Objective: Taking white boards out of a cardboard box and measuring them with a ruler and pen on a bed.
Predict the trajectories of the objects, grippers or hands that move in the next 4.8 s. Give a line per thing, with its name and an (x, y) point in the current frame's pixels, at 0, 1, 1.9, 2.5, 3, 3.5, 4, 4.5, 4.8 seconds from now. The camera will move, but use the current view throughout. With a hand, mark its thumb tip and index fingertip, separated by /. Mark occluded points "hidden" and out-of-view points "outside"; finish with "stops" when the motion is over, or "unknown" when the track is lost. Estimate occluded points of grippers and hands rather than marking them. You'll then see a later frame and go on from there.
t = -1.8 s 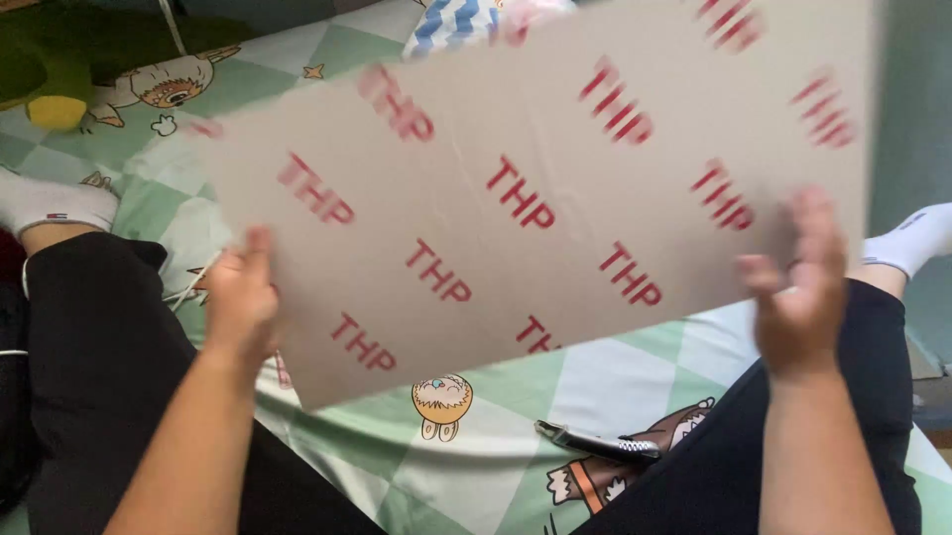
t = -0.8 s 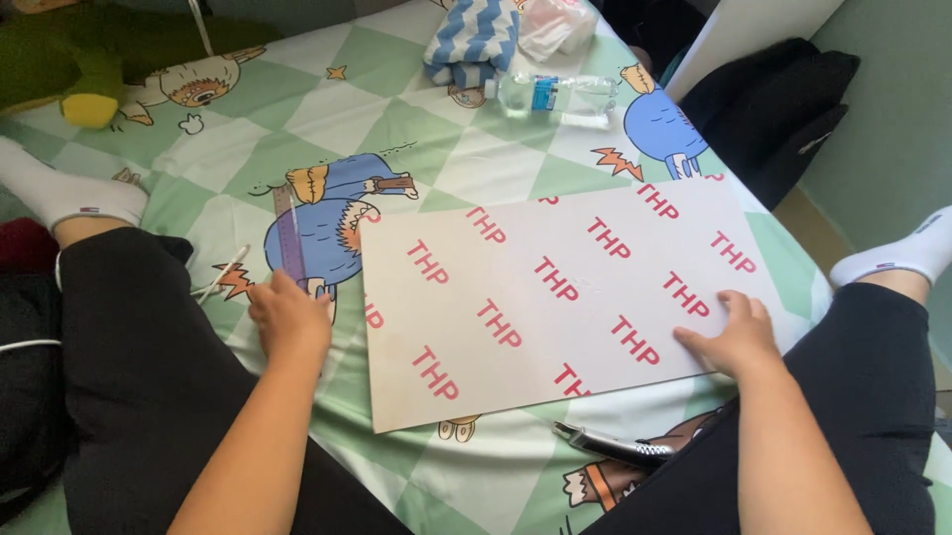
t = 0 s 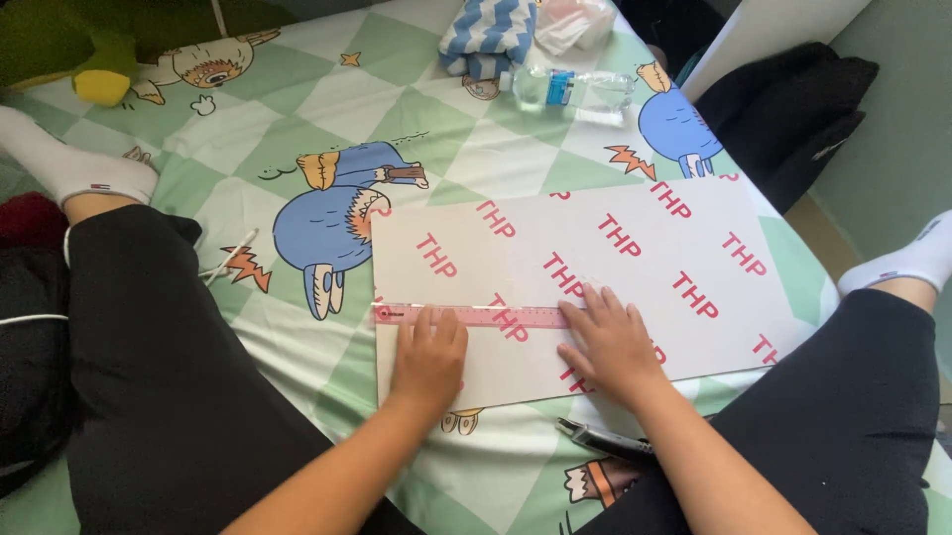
left hand: (452, 344)/(459, 330) (479, 377)/(442, 326) (479, 376)/(436, 326) (477, 375)/(434, 325) (478, 376)/(434, 325) (476, 376)/(434, 322) (485, 373)/(481, 315) (483, 371)/(487, 321) (502, 379)/(490, 319)
right hand: (559, 345)/(561, 306) (582, 313)/(589, 296) (581, 309)/(593, 293) (579, 308)/(590, 293) (578, 307)/(590, 293) (578, 307)/(591, 293) (579, 308)/(592, 293) (581, 311)/(591, 294) (582, 309)/(589, 301)

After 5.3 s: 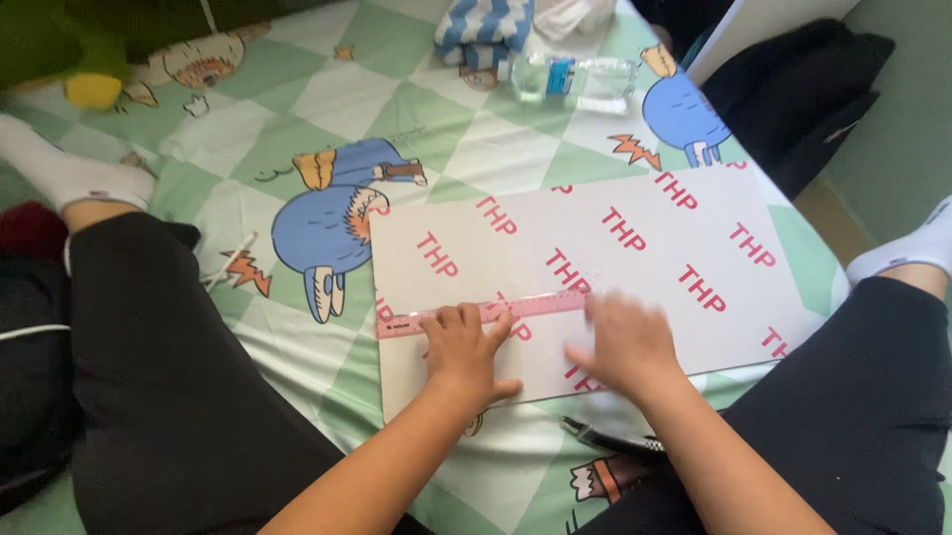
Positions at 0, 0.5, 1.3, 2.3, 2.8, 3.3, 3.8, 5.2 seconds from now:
white board with red THP print: (577, 285) (577, 285) (592, 271) outside stops
pink plastic ruler: (483, 314) (489, 320) (502, 264) (502, 264) (502, 264) hidden hidden hidden
black and silver utility knife: (613, 438) (624, 425) (613, 242) stops
left hand: (519, 383)/(501, 319) (512, 362)/(496, 314) (407, 298)/(400, 283) (536, 191)/(538, 103) (509, 38)/outside (520, 63)/(508, 34) (526, 55)/(509, 75) (536, 40)/(509, 70)
right hand: (563, 346)/(593, 324) (618, 437)/(597, 400) (537, 388)/(544, 308) (779, 261)/(808, 190) (791, 54)/(790, 53) outside outside outside

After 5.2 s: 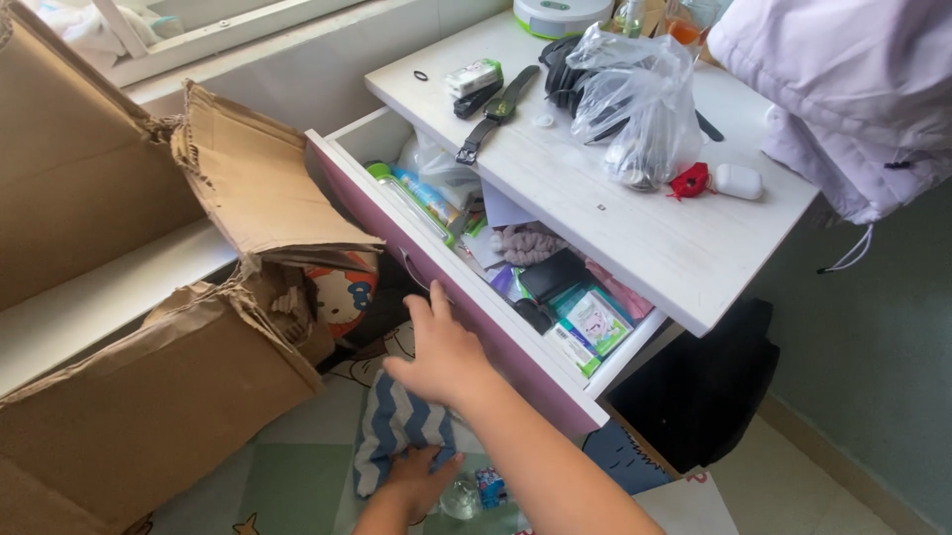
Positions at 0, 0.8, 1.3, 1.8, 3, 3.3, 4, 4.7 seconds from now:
pink desk drawer: (439, 290) (442, 282) (442, 282) (445, 279) (490, 228) stops
left hand: (460, 448)/(439, 446) (462, 442)/(438, 443) (462, 440)/(439, 445) (458, 441)/(440, 447) (465, 449)/(428, 446) (651, 477)/(643, 442) (680, 425)/(680, 397) (674, 422)/(667, 399)
right hand: (388, 363)/(407, 301) (634, 257)/(621, 256) (547, 323)/(543, 309) (521, 420)/(501, 357) (655, 412)/(652, 401) (778, 480)/(782, 453) (802, 480)/(786, 452) (715, 420)/(712, 424)

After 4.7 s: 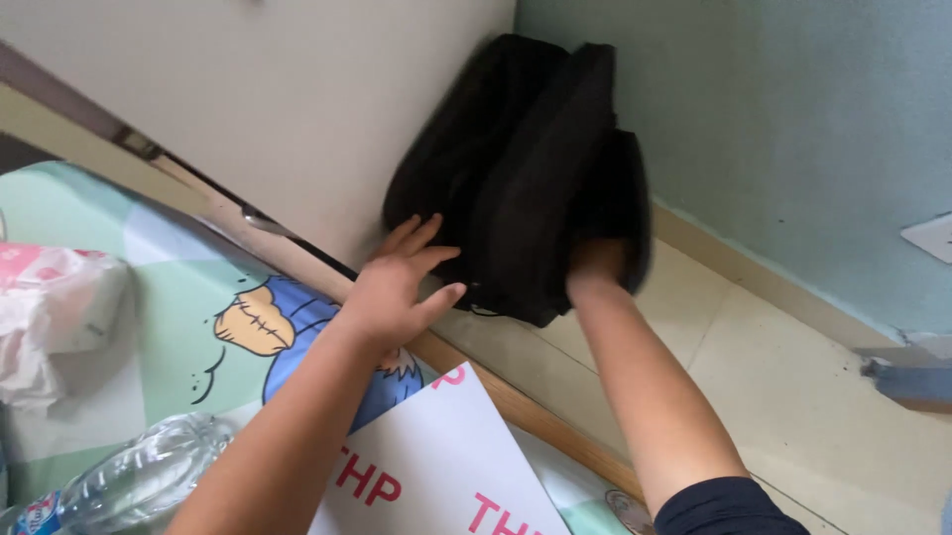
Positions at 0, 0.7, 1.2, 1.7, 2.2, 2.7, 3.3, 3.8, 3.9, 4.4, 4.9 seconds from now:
gray mesh pencil case: hidden (596, 326) (599, 292) outside outside outside outside outside outside outside outside
left hand: (460, 285)/(458, 249) (460, 275)/(462, 253) (401, 239)/(412, 209) outside outside outside outside outside outside outside outside
right hand: (576, 251)/(577, 255) (711, 356)/(714, 349) (681, 350)/(677, 357) outside outside outside outside outside outside outside outside

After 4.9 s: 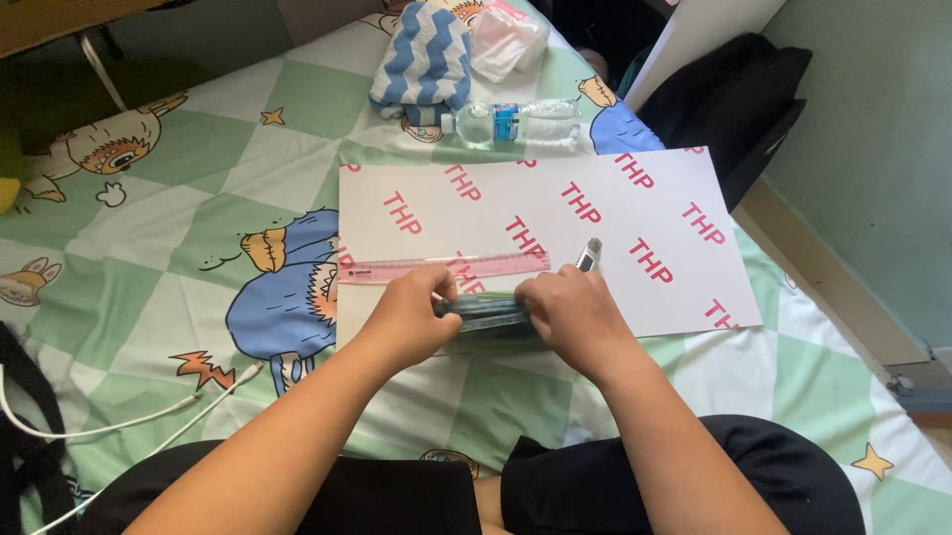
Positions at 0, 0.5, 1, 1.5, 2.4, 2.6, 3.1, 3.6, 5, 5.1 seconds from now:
gray mesh pencil case: (488, 318) (485, 317) (492, 308) (503, 319) (457, 319) (440, 321) (435, 330) (457, 327) (807, 132) (785, 136)
blue pen: hidden hidden hidden (620, 253) (550, 272) stops
left hand: (452, 321)/(453, 304) (447, 337)/(468, 310) (446, 340)/(468, 286) (435, 319)/(454, 300) (396, 293)/(397, 280) (499, 312)/(480, 305) (487, 312)/(480, 311) (442, 312)/(429, 326) (390, 301)/(394, 289) (404, 301)/(403, 289)
right hand: (537, 310)/(524, 303) (511, 327)/(510, 313) (508, 305)/(513, 301) (620, 249)/(623, 252) (521, 317)/(505, 295) (506, 310)/(500, 296) (495, 315)/(490, 309) (486, 306)/(481, 302) (898, 96)/(903, 102) (835, 96)/(861, 108)

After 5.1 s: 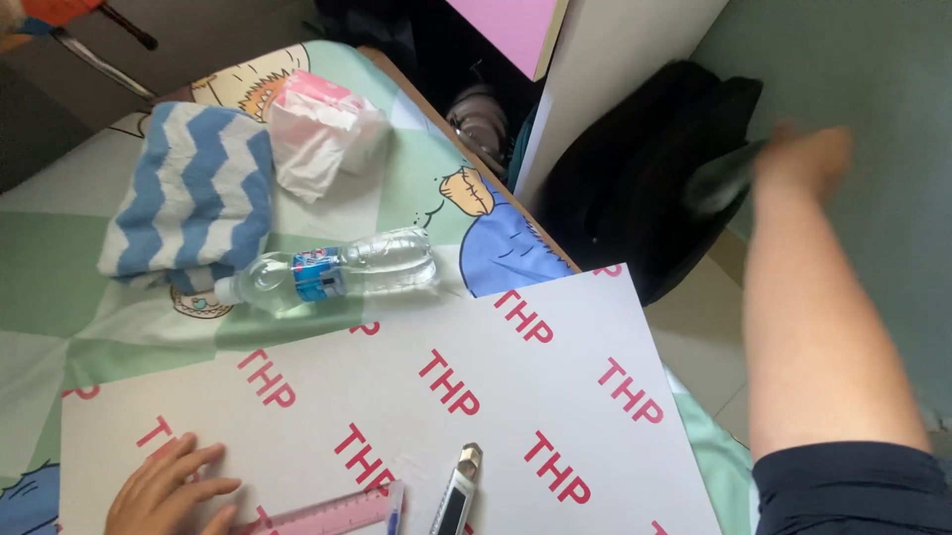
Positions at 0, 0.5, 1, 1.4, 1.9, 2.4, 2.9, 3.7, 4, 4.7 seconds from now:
white board with red THP print: (379, 446) (379, 446) (379, 446) (422, 416) (510, 469) (498, 474) (498, 474) (498, 474) (498, 474) (495, 466)
pink plastic ruler: (283, 523) (283, 523) (283, 523) (283, 523) (283, 523) outside outside outside outside outside
black and silver utility knife: (457, 493) (457, 493) (457, 493) (457, 493) (457, 493) (457, 493) outside outside stops
blue pen: (394, 513) (394, 513) (420, 494) outside outside outside (543, 520) outside outside outside
left hand: (236, 503)/(235, 483) (262, 492)/(259, 461) outside outside/(94, 527) outside/(233, 519) outside outside outside outside outside
right hand: (785, 128)/(819, 140) (445, 465)/(475, 466) (422, 520)/(454, 512) outside outside outside outside/(563, 496) outside outside outside

